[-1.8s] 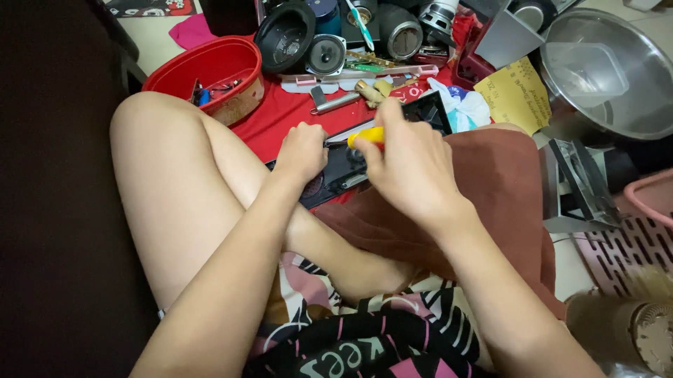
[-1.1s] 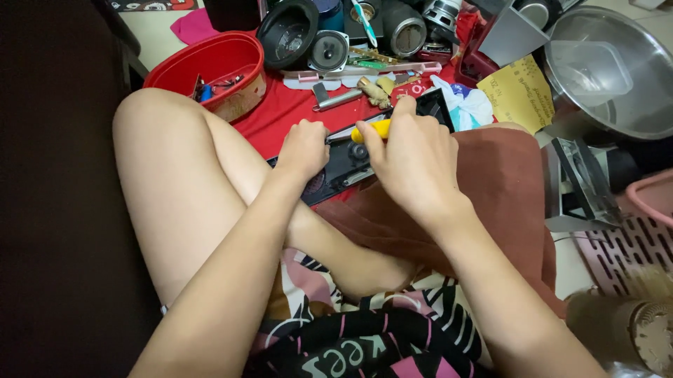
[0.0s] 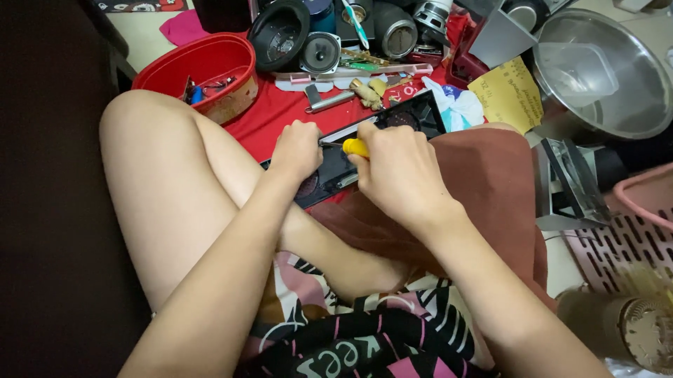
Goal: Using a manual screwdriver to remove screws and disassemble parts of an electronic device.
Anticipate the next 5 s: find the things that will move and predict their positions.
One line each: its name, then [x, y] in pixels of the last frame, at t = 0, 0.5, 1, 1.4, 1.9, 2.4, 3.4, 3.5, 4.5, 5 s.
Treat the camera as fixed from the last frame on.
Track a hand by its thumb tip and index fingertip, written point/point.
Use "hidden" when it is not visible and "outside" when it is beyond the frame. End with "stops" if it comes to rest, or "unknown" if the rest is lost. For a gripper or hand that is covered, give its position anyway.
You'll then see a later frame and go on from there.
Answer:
yellow and red screwdriver: [351, 147] [360, 141] [347, 152] [358, 137] [423, 132] [423, 130] [414, 133] [415, 133] [386, 153] [383, 159]
right hand: [360, 161]/[365, 141] [363, 147]/[382, 136] [358, 168]/[360, 155] [364, 147]/[375, 134] [445, 134]/[438, 138] [438, 133]/[437, 135] [429, 138]/[429, 138] [430, 138]/[429, 139] [399, 158]/[407, 149] [395, 169]/[400, 156]

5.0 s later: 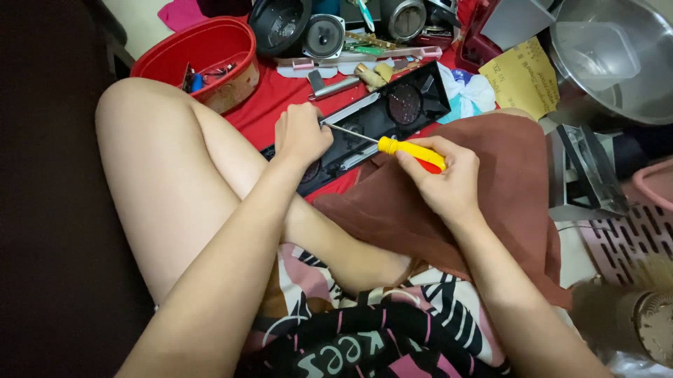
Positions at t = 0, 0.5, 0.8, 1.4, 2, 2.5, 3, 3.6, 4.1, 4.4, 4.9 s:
yellow and red screwdriver: [388, 146] [388, 145] [383, 145] [393, 138] [385, 144] [378, 148] [375, 150] [364, 154] [354, 149] [359, 140] [353, 142]
right hand: [401, 157]/[406, 143] [397, 156]/[406, 143] [398, 158]/[407, 144] [406, 146]/[421, 135] [393, 156]/[405, 140] [389, 159]/[400, 142] [386, 163]/[395, 145] [369, 172]/[376, 155] [358, 164]/[366, 146] [373, 160]/[375, 142] [357, 149]/[376, 147]

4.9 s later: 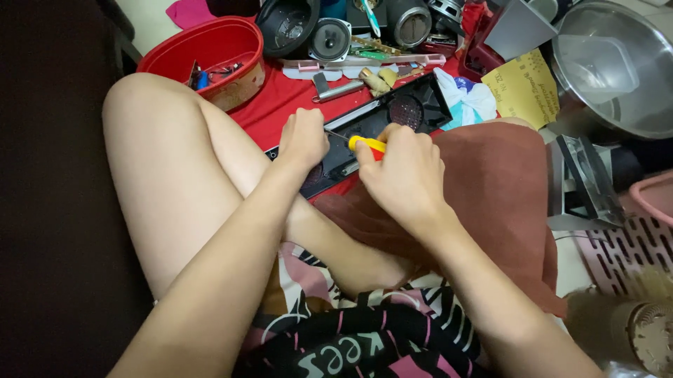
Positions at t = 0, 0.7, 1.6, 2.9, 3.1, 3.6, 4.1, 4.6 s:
yellow and red screwdriver: [356, 144] hidden [335, 131] [342, 148] [339, 143] [332, 132] [346, 135] [361, 139]
right hand: [361, 151]/[379, 150] [341, 116]/[345, 97] [344, 130]/[353, 127] [347, 157]/[350, 150] [333, 161]/[331, 157] [343, 137]/[350, 128] [332, 148]/[330, 146] [366, 144]/[372, 134]

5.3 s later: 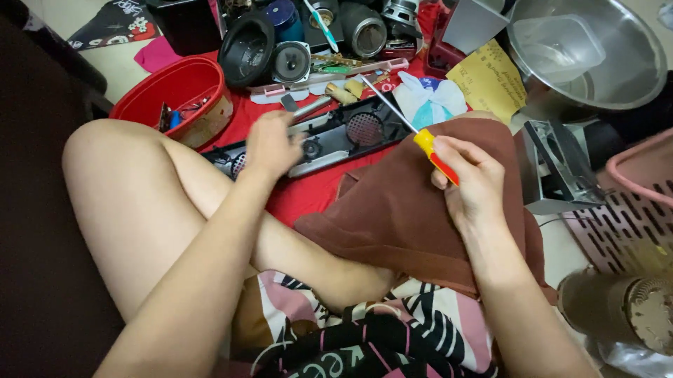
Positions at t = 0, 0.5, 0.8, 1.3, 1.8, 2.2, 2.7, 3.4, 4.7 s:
yellow and red screwdriver: [423, 139] [418, 140] [416, 141] [415, 141] [418, 141] [533, 13] [402, 130] [277, 183] [441, 120]
long black speaker casing: [308, 145] [308, 150] [308, 151] [305, 157] [305, 157] [302, 165] [306, 163] [299, 163] [304, 161]
left hand: [298, 138]/[292, 121] [319, 178]/[296, 130] [320, 179]/[297, 134] [318, 186]/[295, 133] [306, 179]/[296, 134] [304, 181]/[295, 147] [323, 188]/[305, 139] [319, 175]/[302, 139] [320, 186]/[293, 138]
right hand: [431, 141]/[439, 135] [425, 141]/[432, 136] [423, 142]/[430, 138] [423, 142]/[429, 138] [428, 143]/[434, 137] [561, 29]/[545, 27] [411, 130]/[418, 127] [298, 165]/[298, 163] [470, 122]/[457, 125]

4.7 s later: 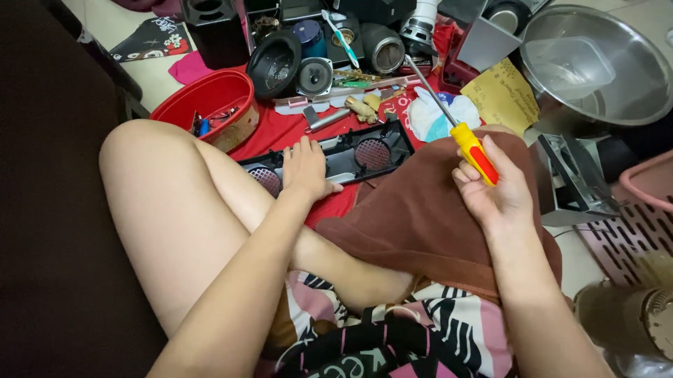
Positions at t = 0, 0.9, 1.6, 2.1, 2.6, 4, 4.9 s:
yellow and red screwdriver: [461, 133] [454, 128] [381, 172] [376, 176] [374, 177] [367, 181] [369, 166]
right hand: [489, 137]/[476, 139] [474, 136]/[479, 135] [388, 162]/[402, 163] [382, 166]/[397, 167] [380, 168]/[393, 169] [369, 184]/[383, 177] [367, 170]/[381, 157]

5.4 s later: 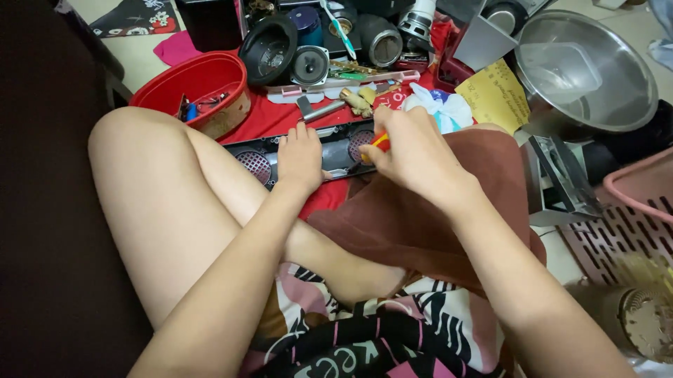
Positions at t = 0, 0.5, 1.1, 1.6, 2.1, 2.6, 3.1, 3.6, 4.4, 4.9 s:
yellow and red screwdriver: [370, 150] [366, 155] [366, 156] [373, 128] [355, 133] [355, 133] [356, 127] [358, 128] [359, 130] [417, 154]
right hand: [366, 154]/[376, 135] [373, 161]/[370, 151] [371, 165]/[369, 152] [378, 121]/[399, 116] [358, 128]/[375, 127] [358, 128]/[375, 127] [360, 136]/[364, 118] [363, 127]/[380, 121] [364, 140]/[366, 126] [435, 157]/[445, 154]

